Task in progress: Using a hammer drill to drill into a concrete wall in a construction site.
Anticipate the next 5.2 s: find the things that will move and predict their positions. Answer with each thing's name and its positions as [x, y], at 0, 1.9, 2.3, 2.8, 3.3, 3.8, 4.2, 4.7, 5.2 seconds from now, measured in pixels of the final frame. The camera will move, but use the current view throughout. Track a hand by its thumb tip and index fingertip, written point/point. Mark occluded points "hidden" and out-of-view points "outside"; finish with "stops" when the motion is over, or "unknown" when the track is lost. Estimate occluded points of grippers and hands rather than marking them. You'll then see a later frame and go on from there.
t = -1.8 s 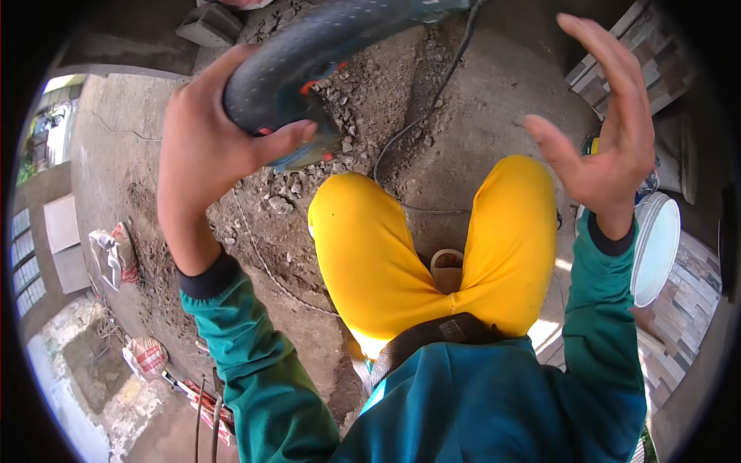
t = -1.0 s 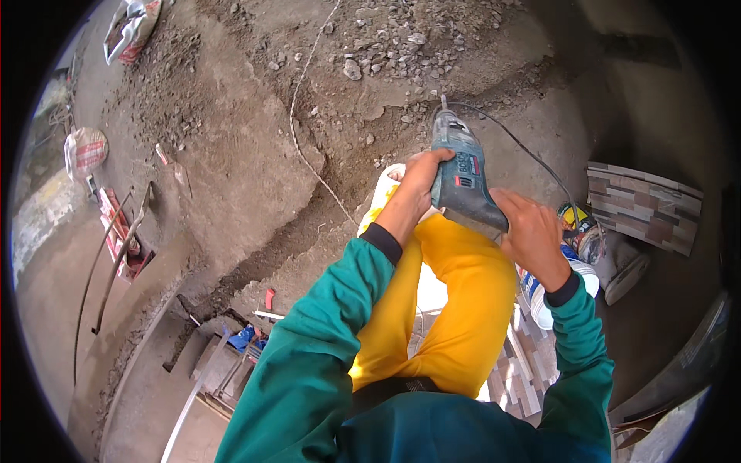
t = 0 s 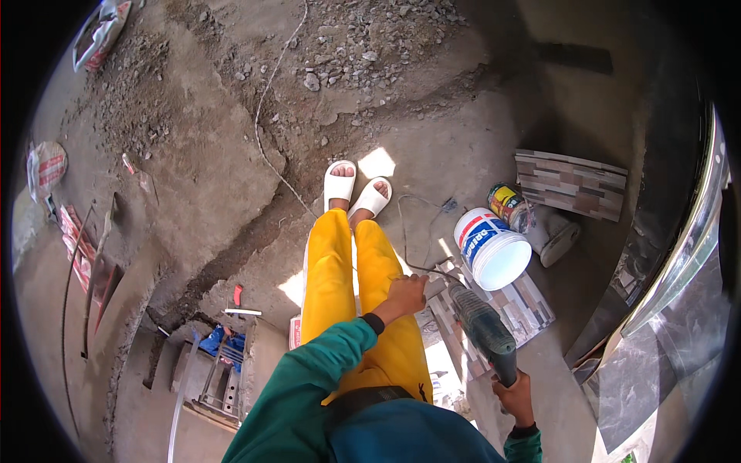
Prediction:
blue-grey corded hammer drill: [483, 324] [466, 197] [456, 187] [449, 174] [446, 168] [443, 162] [465, 170] [471, 163] [439, 178]
left hand: [424, 301]/[425, 281] [450, 171]/[449, 179] [441, 164]/[444, 167] [436, 151]/[442, 155] [430, 145]/[439, 148] [423, 142]/[434, 145] [447, 147]/[430, 164] [442, 142]/[443, 146] [414, 156]/[425, 156]
right hand: [496, 383]/[498, 377] [485, 245]/[485, 236] [479, 228]/[479, 218] [472, 209]/[476, 194] [473, 199]/[475, 187] [468, 193]/[468, 177] [486, 205]/[485, 191] [497, 198]/[495, 189] [475, 215]/[474, 184]

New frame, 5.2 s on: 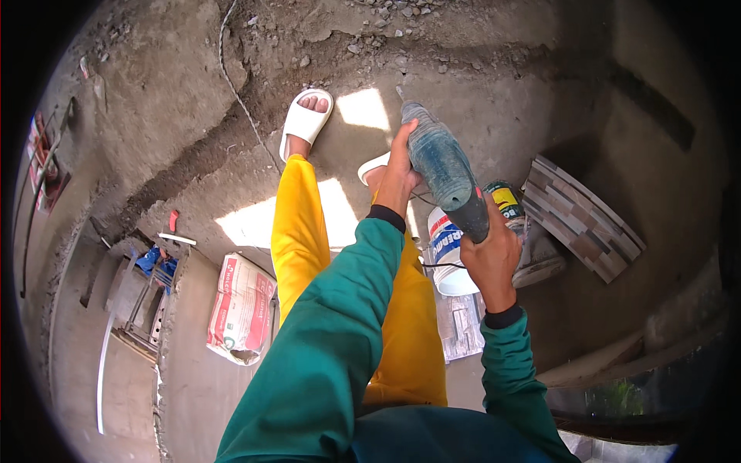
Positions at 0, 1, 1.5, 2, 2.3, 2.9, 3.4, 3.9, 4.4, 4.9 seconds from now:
blue-grey corded hammer drill: [440, 162] [426, 167] [425, 202] [430, 189] [426, 169] [415, 149] [407, 171] [476, 194] [497, 167] [485, 148]
left hand: [414, 117]/[431, 122] [422, 125]/[420, 127] [431, 166]/[400, 153] [435, 148]/[406, 142] [424, 122]/[420, 137] [413, 103]/[415, 118] [414, 135]/[386, 129] [492, 162]/[435, 140] [491, 132]/[449, 123] [482, 110]/[470, 119]
right hand: [470, 236]/[487, 194] [454, 220]/[458, 179] [439, 264]/[460, 225] [450, 253]/[467, 211] [454, 234]/[464, 182] [446, 207]/[455, 157] [420, 232]/[436, 188] [486, 255]/[507, 217] [521, 224]/[530, 180] [521, 206]/[525, 161]

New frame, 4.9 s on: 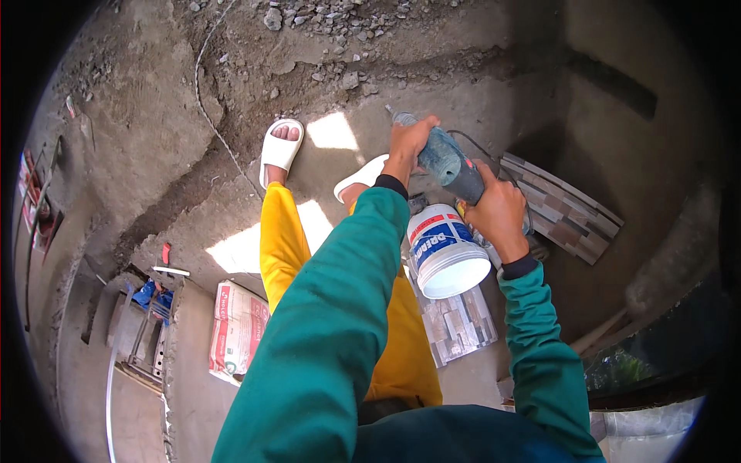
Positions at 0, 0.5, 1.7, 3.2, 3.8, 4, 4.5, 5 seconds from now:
blue-grey corded hammer drill: [441, 155] [413, 180] [472, 162] [434, 157] [451, 163] [492, 173] stops
left hand: [435, 120]/[427, 130] [417, 153]/[382, 138] [500, 217]/[499, 166] [464, 204]/[459, 185] [444, 183]/[436, 143] [470, 176]/[480, 138] [475, 175]/[497, 134] [472, 179]/[497, 141]
right hand: [479, 203]/[478, 161] [429, 232]/[440, 196] [490, 219]/[503, 185] [442, 220]/[462, 198] [472, 221]/[482, 198] [514, 232]/[518, 212] [522, 229]/[525, 214] [512, 224]/[526, 200]

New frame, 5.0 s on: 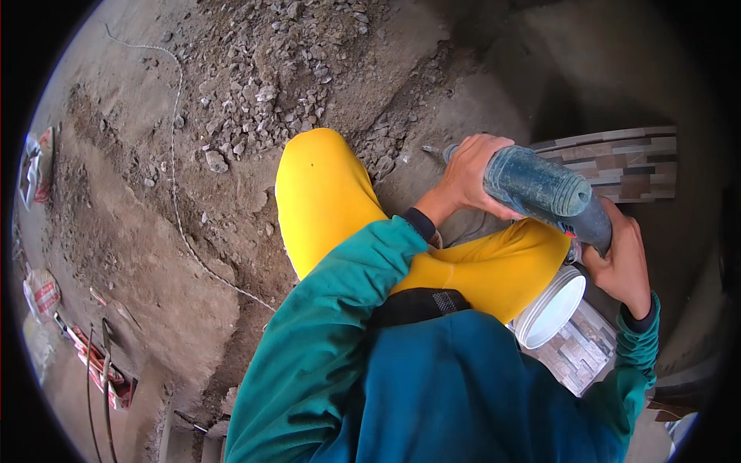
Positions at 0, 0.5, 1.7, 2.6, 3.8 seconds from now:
blue-grey corded hammer drill: [533, 185] [519, 179] [554, 182] [525, 180] [564, 172]
left hand: [514, 215]/[512, 147] [501, 209]/[490, 143] [531, 209]/[530, 141] [507, 202]/[504, 144] [537, 194]/[540, 132]
right hand: [590, 246]/[590, 201] [564, 229]/[568, 174] [592, 232]/[594, 188] [559, 222]/[569, 186] [593, 217]/[602, 175]

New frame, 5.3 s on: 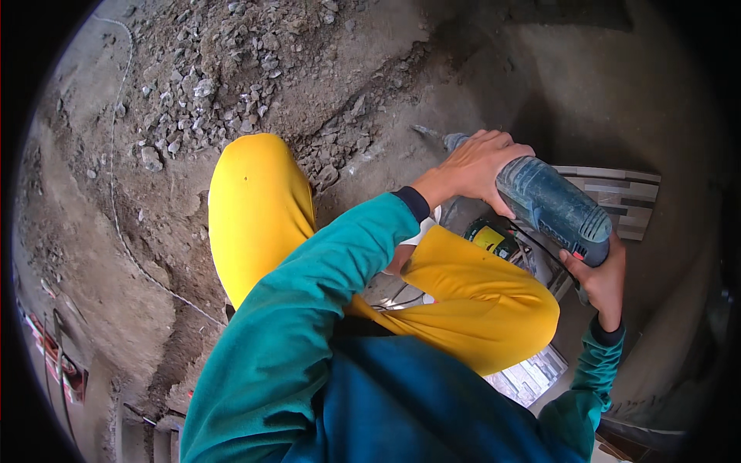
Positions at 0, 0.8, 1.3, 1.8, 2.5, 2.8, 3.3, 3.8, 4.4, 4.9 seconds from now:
blue-grey corded hammer drill: [548, 205] [508, 185] [544, 205] [535, 210] [531, 225] [557, 205] [565, 163] [552, 179] [568, 168] [575, 196]
left hand: [507, 213]/[530, 157] [483, 204]/[500, 147] [512, 222]/[526, 156] [500, 222]/[517, 160] [497, 233]/[532, 189] [523, 213]/[553, 164] [528, 178]/[546, 121] [515, 188]/[538, 133] [528, 176]/[552, 124] [534, 196]/[565, 145]
right hand: [567, 254]/[581, 224] [533, 240]/[552, 200] [579, 264]/[595, 220] [562, 263]/[581, 222] [550, 288]/[577, 258] [577, 259]/[597, 237] [594, 210]/[610, 178] [570, 229]/[589, 199] [587, 211]/[602, 186] [588, 246]/[609, 222]

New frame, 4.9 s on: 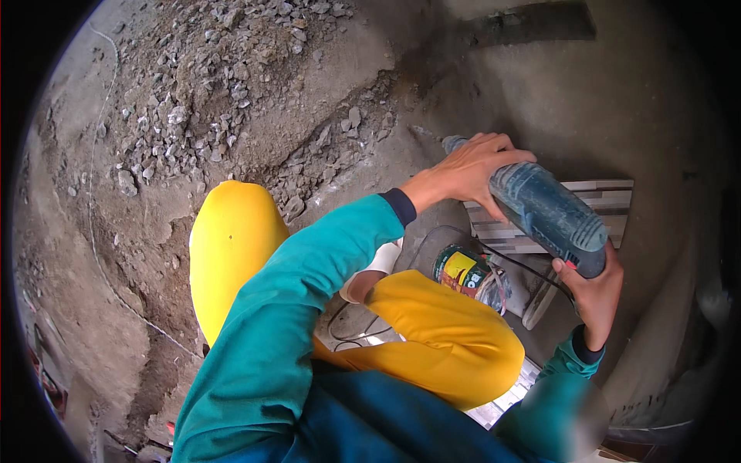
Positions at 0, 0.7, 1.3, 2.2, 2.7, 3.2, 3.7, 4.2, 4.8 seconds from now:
blue-grey corded hammer drill: [542, 210] [545, 150] [514, 195] [501, 157] [508, 234] [537, 202] [528, 189] [498, 167] [511, 191]
left hand: [500, 215]/[528, 160] [509, 172]/[522, 117] [480, 195]/[504, 149] [472, 168]/[488, 121] [471, 234]/[510, 207] [499, 217]/[522, 161] [492, 209]/[509, 148] [466, 195]/[470, 126] [476, 202]/[477, 156]
right hand: [559, 259]/[579, 231] [572, 189]/[583, 163] [532, 238]/[552, 216] [518, 202]/[540, 176] [517, 283]/[536, 271] [566, 248]/[585, 218] [562, 231]/[580, 195] [532, 208]/[551, 168] [542, 237]/[554, 210]

